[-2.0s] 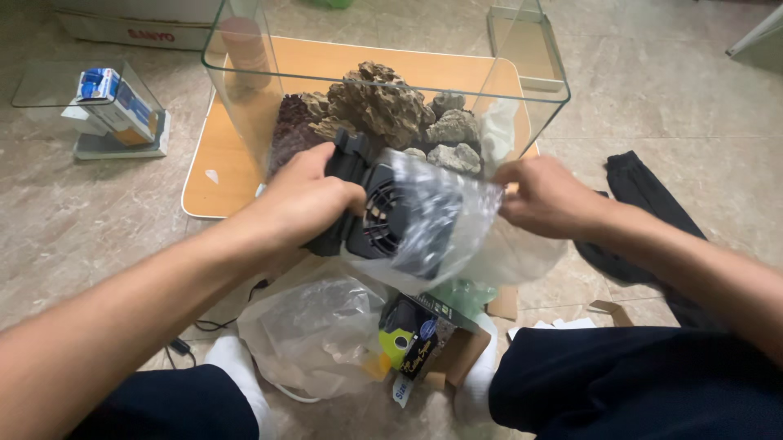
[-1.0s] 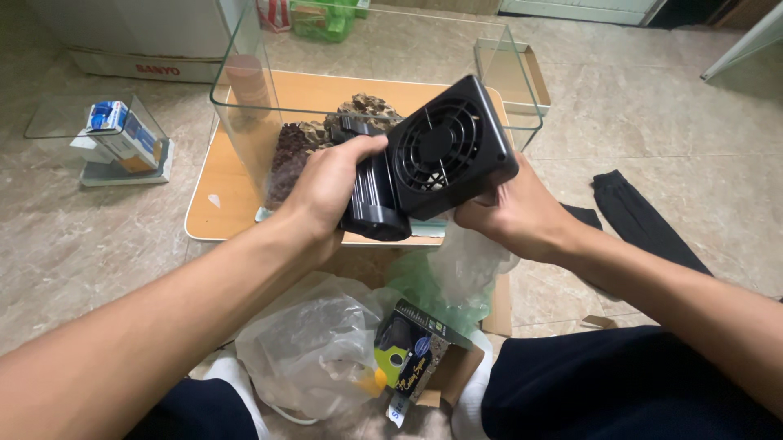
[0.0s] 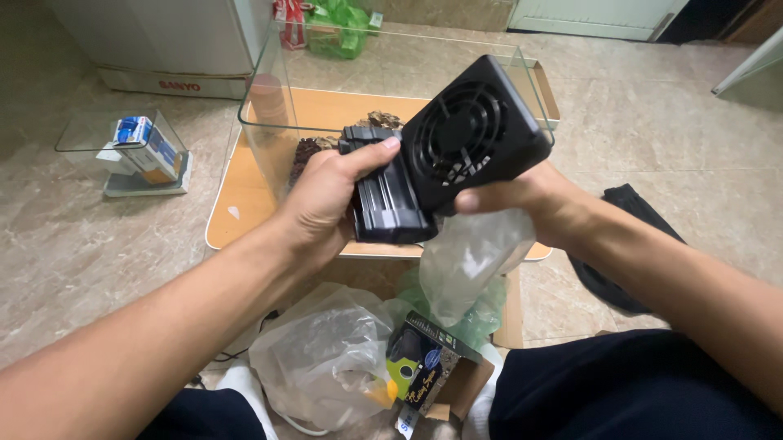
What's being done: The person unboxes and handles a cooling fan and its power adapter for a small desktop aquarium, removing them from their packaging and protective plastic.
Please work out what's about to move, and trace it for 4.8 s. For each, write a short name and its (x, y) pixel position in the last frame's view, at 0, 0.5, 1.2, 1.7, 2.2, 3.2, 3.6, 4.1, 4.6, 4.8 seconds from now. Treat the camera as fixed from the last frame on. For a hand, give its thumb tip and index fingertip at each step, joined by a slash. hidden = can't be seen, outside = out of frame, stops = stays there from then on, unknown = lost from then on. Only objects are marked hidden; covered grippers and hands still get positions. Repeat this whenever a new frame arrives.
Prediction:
black clip-on cooling fan: (443, 153) (418, 155) (426, 143) (420, 142) (408, 159) (393, 151) (404, 156) (405, 146) (413, 163) (411, 175)
small clear plastic wrapper bag: (471, 259) (464, 259) (459, 245) (478, 232) (456, 251) (493, 211) (485, 245) (469, 249) (492, 266) (484, 273)
left hand: (406, 144)/(401, 166) (391, 138)/(375, 148) (391, 130)/(385, 140) (380, 162)/(363, 134) (428, 241)/(365, 147) (438, 205)/(417, 166) (435, 218)/(452, 149) (437, 176)/(440, 137) (416, 158)/(421, 140) (420, 165)/(421, 144)
right hand: (441, 203)/(430, 159) (416, 192)/(414, 151) (441, 168)/(426, 168) (423, 176)/(446, 164) (402, 190)/(436, 194) (467, 161)/(444, 126) (444, 268)/(435, 132) (424, 245)/(429, 130) (440, 236)/(428, 212) (444, 238)/(428, 228)

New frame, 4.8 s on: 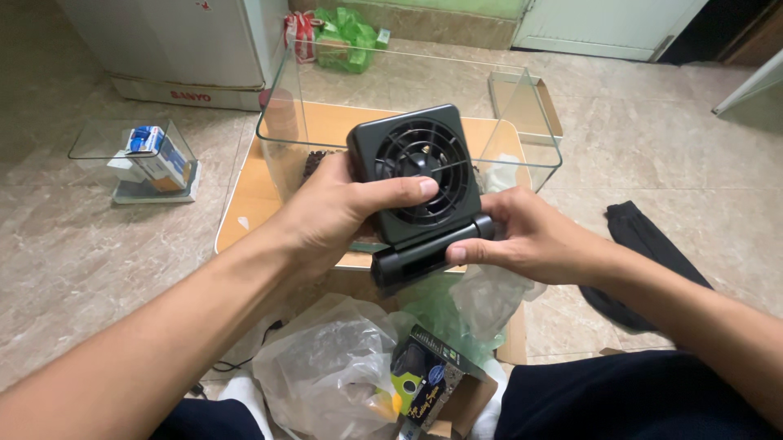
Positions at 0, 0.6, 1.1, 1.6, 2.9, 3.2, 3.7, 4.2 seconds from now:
black clip-on cooling fan: (422, 196) (421, 193) (403, 220) (415, 209) (408, 208) (401, 202) (473, 220) (470, 202)
small clear plastic wrapper bag: (492, 293) (489, 303) (502, 268) (513, 236) (540, 203) (592, 240) (529, 304) (541, 277)
left hand: (432, 188)/(432, 165) (431, 175)/(430, 166) (395, 118)/(358, 141) (443, 217)/(393, 160) (434, 179)/(382, 117) (428, 209)/(396, 107) (485, 277)/(482, 150) (443, 303)/(432, 141)
right hand: (453, 258)/(437, 247) (452, 249)/(433, 241) (436, 292)/(429, 267) (439, 309)/(443, 287) (452, 259)/(470, 232) (448, 289)/(444, 231) (489, 206)/(445, 173) (526, 181)/(473, 169)

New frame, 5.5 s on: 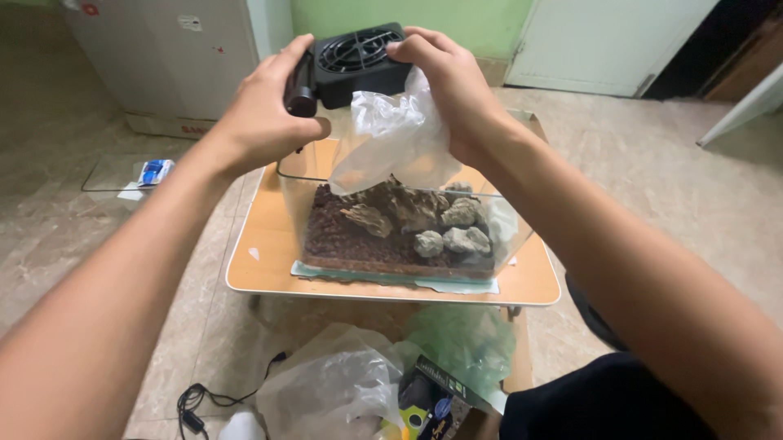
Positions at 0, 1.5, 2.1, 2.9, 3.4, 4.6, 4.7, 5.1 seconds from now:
black clip-on cooling fan: (349, 67) (320, 80) (330, 95) (313, 87) (323, 80) (556, 278) (551, 281) (542, 279)
small clear plastic wrapper bag: (391, 141) (372, 134) (382, 146) (375, 131) (383, 130) (624, 311) (618, 312) (603, 302)
left hand: (322, 128)/(314, 34) (312, 134)/(290, 85) (298, 101)/(297, 117) (286, 98)/(288, 117) (287, 92)/(285, 105) (476, 314)/(480, 293) (469, 318)/(472, 298) (495, 331)/(493, 306)
right hand: (392, 51)/(399, 30) (328, 56)/(359, 37) (348, 78)/(367, 70) (342, 45)/(360, 46) (358, 58)/(366, 51) (609, 268)/(575, 253) (601, 271)/(566, 258) (585, 256)/(553, 245)

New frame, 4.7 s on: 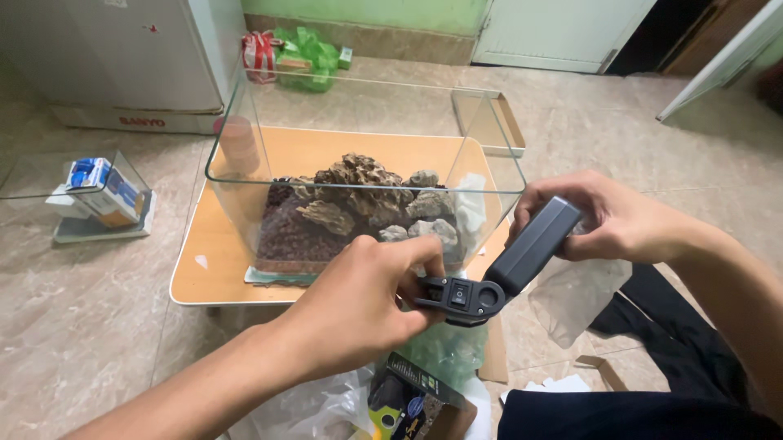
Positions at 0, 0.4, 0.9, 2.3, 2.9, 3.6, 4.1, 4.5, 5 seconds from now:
black clip-on cooling fan: (511, 269) (476, 277) (492, 267) (480, 377) (470, 361) (427, 370) (427, 383) (449, 392) (517, 409)
small clear plastic wrapper bag: (580, 296) (565, 287) (569, 280) (552, 365) (506, 378) (472, 389) (476, 401) (505, 383) (537, 398)
printed cardboard fan box: (418, 401) (418, 401) (418, 401) (418, 401) (420, 414) (396, 408) (384, 386) (397, 424) outside
left hand: (427, 314)/(429, 293) (453, 329)/(452, 300) (439, 318)/(473, 286) (401, 364)/(393, 338) (402, 401)/(376, 348) (383, 397)/(377, 377) (379, 401)/(383, 401) (383, 388)/(380, 383) (416, 345)/(401, 328)
right hand: (562, 254)/(528, 242) (547, 239)/(514, 229) (545, 239)/(522, 216) (512, 327)/(488, 318) (453, 351)/(459, 329) (413, 357)/(426, 331) (416, 368)/(420, 323) (438, 355)/(424, 314) (471, 355)/(460, 312)

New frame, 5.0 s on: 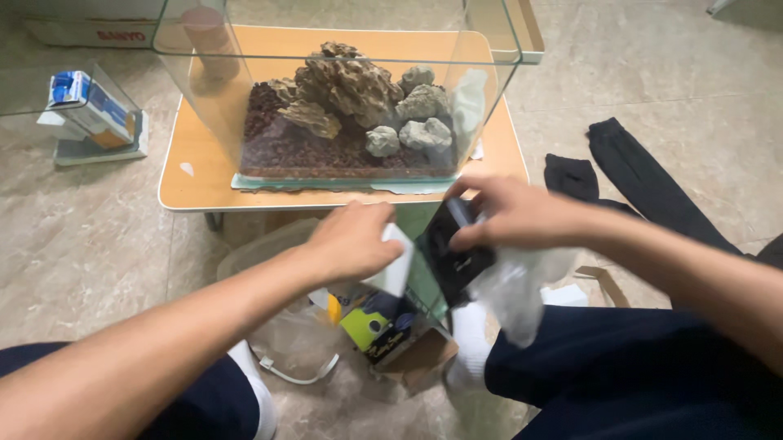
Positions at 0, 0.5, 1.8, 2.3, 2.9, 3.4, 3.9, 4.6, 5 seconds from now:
black clip-on cooling fan: (453, 251) (375, 273) (295, 293) stops
small clear plastic wrapper bag: (516, 287) (424, 299) (474, 224) hidden hidden hidden (480, 240) (500, 231) (491, 258)
small white adapter box: (391, 260) (342, 269) (374, 257) (377, 271) (393, 285) (423, 277) (408, 287) (398, 263) (400, 283)
black power adapter with cord: hidden hidden hidden (374, 273) (399, 287) (410, 274) (398, 296) (393, 290) (390, 287)
left hand: (399, 243)/(387, 230) (330, 264)/(330, 244) (370, 261)/(366, 242) (363, 267)/(358, 277) (377, 275)/(380, 280) (373, 286)/(403, 280) (388, 294)/(391, 298) (364, 289)/(372, 277) (369, 306)/(382, 289)
right hand: (451, 248)/(445, 211) (366, 333)/(349, 318) (385, 299)/(390, 234) (394, 315)/(392, 242) (405, 321)/(392, 243) (414, 316)/(404, 245) (411, 322)/(399, 252) (426, 283)/(413, 244) (411, 326)/(394, 238)

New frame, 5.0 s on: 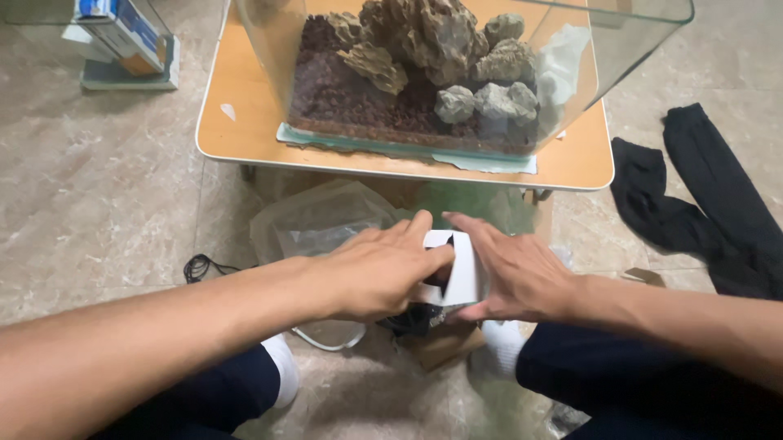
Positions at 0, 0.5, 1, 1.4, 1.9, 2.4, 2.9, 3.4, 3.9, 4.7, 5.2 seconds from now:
small clear plastic wrapper bag: (560, 255) (590, 203) (598, 216) hidden hidden hidden hidden hidden hidden hidden hidden
small white adapter box: (453, 269) (465, 227) (484, 220) (506, 215) (510, 211) (507, 203) (510, 198) stops
black power adapter with cord: (440, 271) (443, 229) (443, 224) (455, 217) (473, 208) (474, 201) (480, 200) (478, 201) (475, 201) (478, 203) (474, 197)
left hand: (418, 290)/(434, 273) (429, 244)/(434, 240) (426, 269)/(422, 234) (427, 258)/(431, 220) (445, 257)/(447, 218) (451, 253)/(459, 212) (446, 261)/(479, 197) (455, 200)/(458, 188) (446, 195)/(449, 190) (442, 204)/(453, 188) (449, 197)/(452, 186)
right hand: (456, 315)/(448, 217) (480, 261)/(471, 185) (490, 260)/(494, 184) (500, 255)/(514, 178) (496, 257)/(515, 168) (497, 244)/(516, 160) (497, 244)/(521, 155) (497, 240)/(524, 156) (495, 243)/(522, 158) (499, 238)/(523, 156) (491, 242)/(516, 163)

